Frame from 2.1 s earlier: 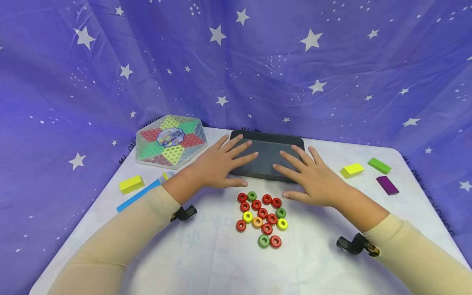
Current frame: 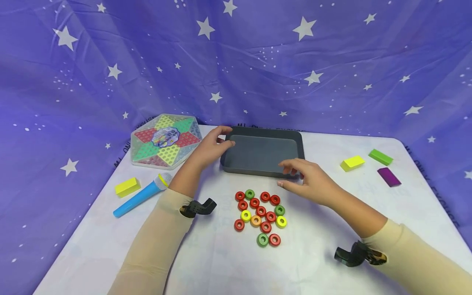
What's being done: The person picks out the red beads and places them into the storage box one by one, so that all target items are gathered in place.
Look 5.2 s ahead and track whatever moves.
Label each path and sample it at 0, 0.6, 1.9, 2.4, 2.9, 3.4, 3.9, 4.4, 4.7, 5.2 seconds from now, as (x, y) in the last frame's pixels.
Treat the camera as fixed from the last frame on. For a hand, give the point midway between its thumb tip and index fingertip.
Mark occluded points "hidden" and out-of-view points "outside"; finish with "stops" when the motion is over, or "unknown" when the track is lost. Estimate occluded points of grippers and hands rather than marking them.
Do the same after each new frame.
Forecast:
red ring bead: (275, 200) (274, 200) (288, 154) (280, 134) (275, 140) stops
red ring bead: (265, 197) (265, 197) (265, 197) (265, 197) (265, 197) (265, 197) (265, 197) (264, 197) (266, 196) (273, 172)
left hand: (234, 135) (225, 146) stops
right hand: (281, 177) (277, 201) (293, 158) (285, 137) (281, 140) (280, 137) (266, 170) (264, 201) (267, 199) (276, 175)

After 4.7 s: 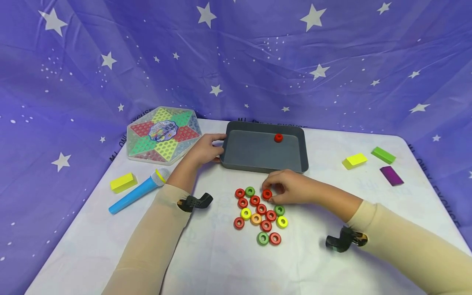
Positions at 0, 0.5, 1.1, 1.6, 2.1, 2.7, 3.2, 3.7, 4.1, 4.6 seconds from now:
red ring bead: (267, 194) (276, 170) (273, 131) (266, 130) (265, 136) stops
red ring bead: (271, 216) (271, 216) (271, 216) (271, 216) (271, 216) (271, 216) (271, 216) (271, 216) (271, 215) (274, 194)
right hand: (269, 198) (279, 173) (277, 135) (270, 132) (271, 138) (268, 129) (274, 190) (272, 220) (273, 219) (276, 198)

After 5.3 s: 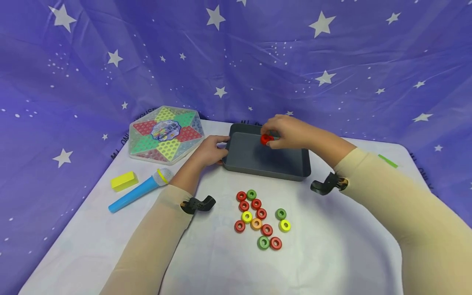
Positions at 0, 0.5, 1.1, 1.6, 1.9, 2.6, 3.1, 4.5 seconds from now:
red ring bead: (276, 243) (276, 243) (276, 243) (276, 243) (276, 243) (276, 243) (280, 243) (251, 133)
right hand: (268, 141) (262, 135) (263, 139) (257, 138) (266, 179) (280, 255) (281, 250) (252, 135)

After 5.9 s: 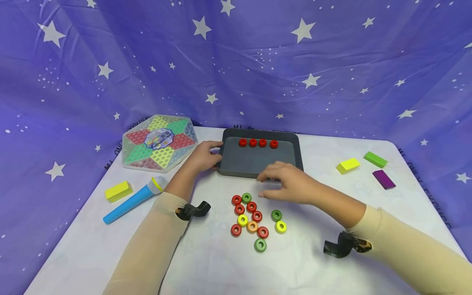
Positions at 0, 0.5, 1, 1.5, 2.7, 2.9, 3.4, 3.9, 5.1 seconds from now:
red ring bead: (263, 232) (263, 232) (266, 224) (265, 172) (231, 140) stops
right hand: (260, 191) (265, 237) (267, 228) (267, 176) (233, 142) (234, 144) (243, 135) (256, 187) (260, 221)

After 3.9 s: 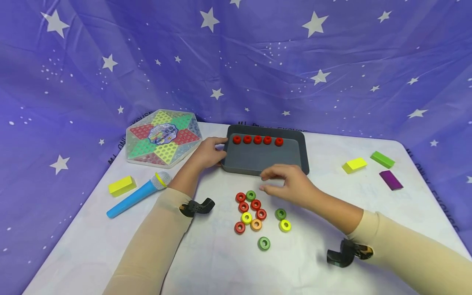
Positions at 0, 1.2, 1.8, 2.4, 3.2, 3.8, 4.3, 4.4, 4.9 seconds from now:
red ring bead: (261, 214) (264, 215) (262, 172) (241, 136) (238, 148) stops
right hand: (262, 186) (265, 220) (264, 175) (242, 138) (239, 144) (258, 169) (257, 209) (256, 210) (260, 206)

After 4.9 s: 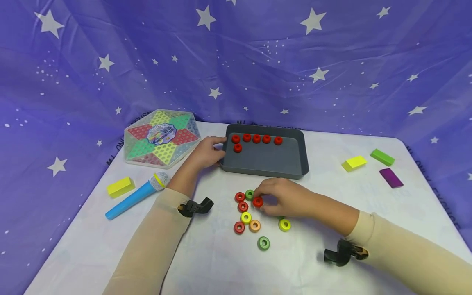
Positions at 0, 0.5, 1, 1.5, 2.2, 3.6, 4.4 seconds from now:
red ring bead: (257, 202) (266, 164) (255, 141) (247, 144) stops
red ring bead: (240, 197) (240, 197) (240, 197) (240, 197) (240, 197) (239, 197) (264, 158)
right hand: (259, 206) (268, 167) (257, 142) (250, 146) (252, 133) (241, 200) (266, 160)

